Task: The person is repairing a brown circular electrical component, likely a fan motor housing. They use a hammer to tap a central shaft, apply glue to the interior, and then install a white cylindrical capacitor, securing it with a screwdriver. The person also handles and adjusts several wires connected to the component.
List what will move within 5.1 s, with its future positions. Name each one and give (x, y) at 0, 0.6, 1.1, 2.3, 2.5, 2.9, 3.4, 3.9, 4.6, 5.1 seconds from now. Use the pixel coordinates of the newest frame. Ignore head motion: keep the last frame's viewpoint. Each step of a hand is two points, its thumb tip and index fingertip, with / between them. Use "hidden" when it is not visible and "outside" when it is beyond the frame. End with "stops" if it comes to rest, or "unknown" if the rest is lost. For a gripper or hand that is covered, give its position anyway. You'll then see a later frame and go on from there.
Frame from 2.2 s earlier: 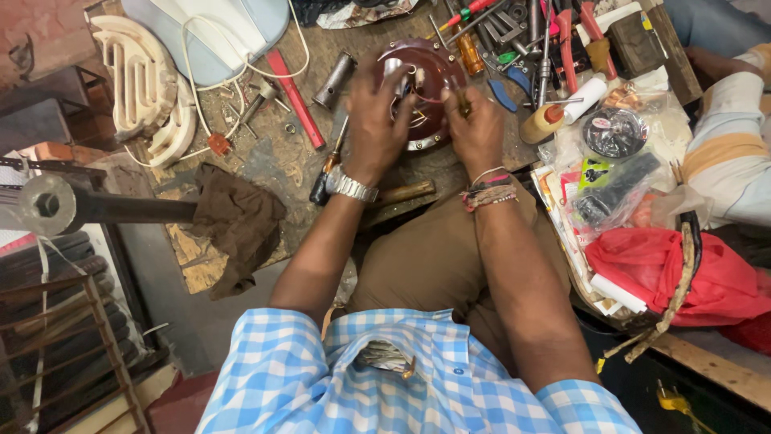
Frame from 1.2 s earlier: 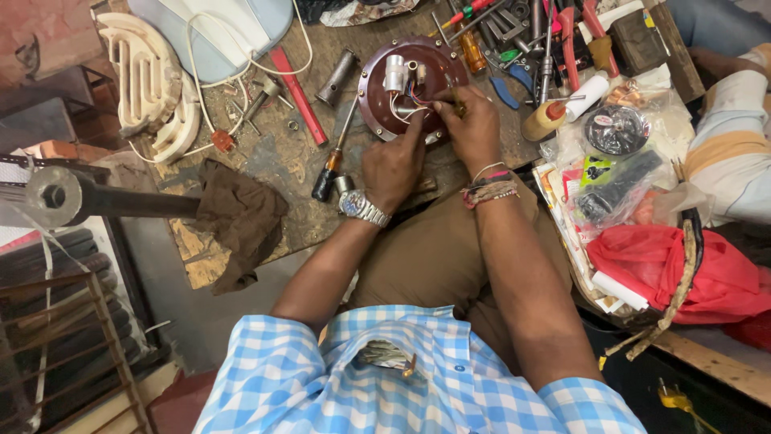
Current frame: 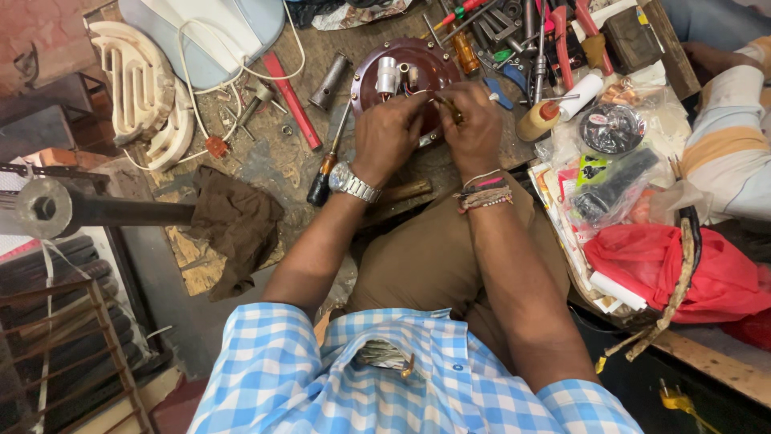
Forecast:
small yellow tester screwdriver: (452, 111) (463, 108) (453, 111) (442, 106) (454, 109) (448, 107) (466, 100) (441, 110) (446, 110) (447, 112)
left hand: (421, 115)/(428, 94) (424, 112)/(430, 97) (425, 96)/(426, 85) (423, 98)/(424, 85) (420, 106)/(424, 93) (420, 100)/(422, 88) (421, 103)/(424, 92) (423, 98)/(422, 87) (420, 99)/(422, 87) (417, 113)/(421, 100)
right hand: (439, 103)/(441, 93) (440, 108)/(440, 113) (439, 100)/(450, 88) (438, 105)/(440, 94) (433, 104)/(434, 110) (434, 107)/(446, 95) (441, 103)/(435, 113) (438, 110)/(440, 98) (432, 108)/(440, 97) (430, 112)/(433, 108)

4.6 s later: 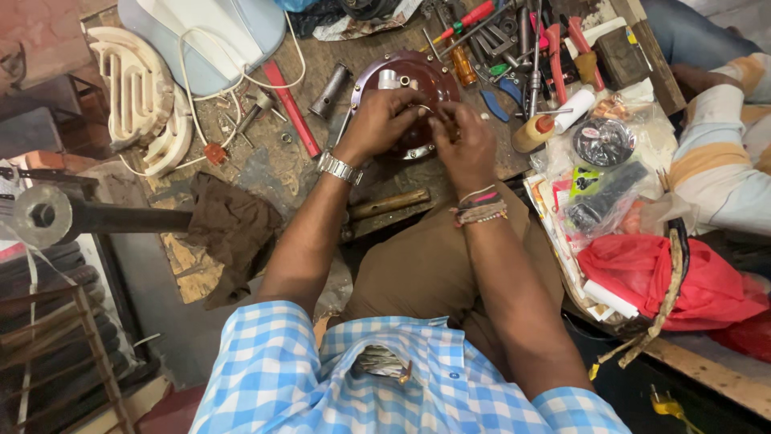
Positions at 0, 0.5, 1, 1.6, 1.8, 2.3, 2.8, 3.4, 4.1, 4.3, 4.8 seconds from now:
small yellow tester screwdriver: (447, 122) (447, 124) (463, 122) (473, 111) (456, 116) (462, 109) (474, 103) (466, 104) (467, 129) stops
wooden-handled ball-peen hammer: (387, 204) (387, 204) (387, 204) (387, 204) (387, 204) (387, 204) (387, 204) (387, 204) (368, 208) (384, 211) (391, 199)
black-handled screwdriver: (341, 134) (341, 134) (341, 134) (341, 134) (341, 134) (341, 134) (341, 134) (341, 134) (325, 164) (325, 160) (331, 159)
left hand: (421, 111)/(423, 98) (418, 124)/(422, 111) (388, 165)/(387, 145) (386, 173)/(370, 142) (385, 174)/(371, 142) (384, 173)/(370, 142) (384, 173)/(370, 142) (380, 172)/(367, 142) (333, 165)/(314, 142) (330, 160)/(318, 140) (341, 167)/(330, 148)
right hand: (433, 119)/(442, 109) (431, 123)/(434, 119) (436, 129)/(436, 127) (443, 108)/(447, 101) (432, 109)/(436, 95) (444, 104)/(447, 112) (453, 99)/(449, 112) (453, 109)/(469, 88) (387, 200)/(385, 193) (406, 215)/(411, 202) (416, 200)/(412, 184)

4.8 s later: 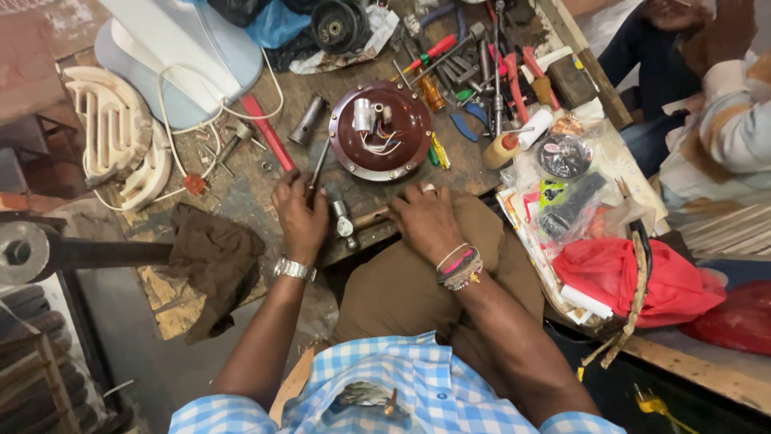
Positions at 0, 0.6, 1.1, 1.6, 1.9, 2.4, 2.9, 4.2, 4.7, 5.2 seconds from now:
left hand: (322, 192)/(310, 174) (351, 203)/(334, 175) (350, 193)/(333, 168) (385, 105)/(359, 83) (390, 107)/(387, 91) (381, 122)/(382, 115) (387, 120)/(401, 110) (381, 101)/(370, 97) (385, 107)/(372, 101) (383, 97)/(376, 97)
right hand: (396, 219)/(392, 204) (397, 219)/(384, 205) (403, 214)/(395, 205) (394, 198)/(398, 190) (396, 197)/(400, 189) (395, 198)/(396, 191) stops

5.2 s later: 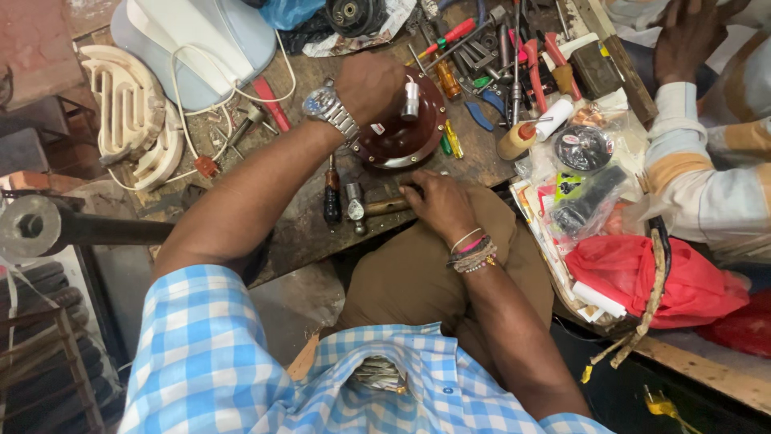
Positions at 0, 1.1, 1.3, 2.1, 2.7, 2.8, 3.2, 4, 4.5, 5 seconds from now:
wooden-handled ball-peen hammer: (385, 206) (385, 206) (385, 206) (385, 206) (385, 206) (385, 206) (380, 207) (420, 192) (400, 216) (400, 212)
left hand: (397, 83)/(390, 83) (401, 84)/(387, 91) (400, 84)/(387, 88) (383, 80)/(393, 63) (368, 165)/(343, 137) (368, 167)/(343, 138) (360, 156)/(342, 133) (358, 137)/(340, 109) (357, 132)/(339, 108) (401, 116)/(390, 62)
right hand: (404, 190)/(406, 182) (405, 190)/(405, 182) (405, 191)/(405, 182) (405, 192)/(407, 182) (405, 190)/(408, 182) (404, 191)/(407, 181) (390, 210)/(385, 204) (430, 205)/(419, 200) (412, 211)/(403, 204) (407, 208)/(408, 196)

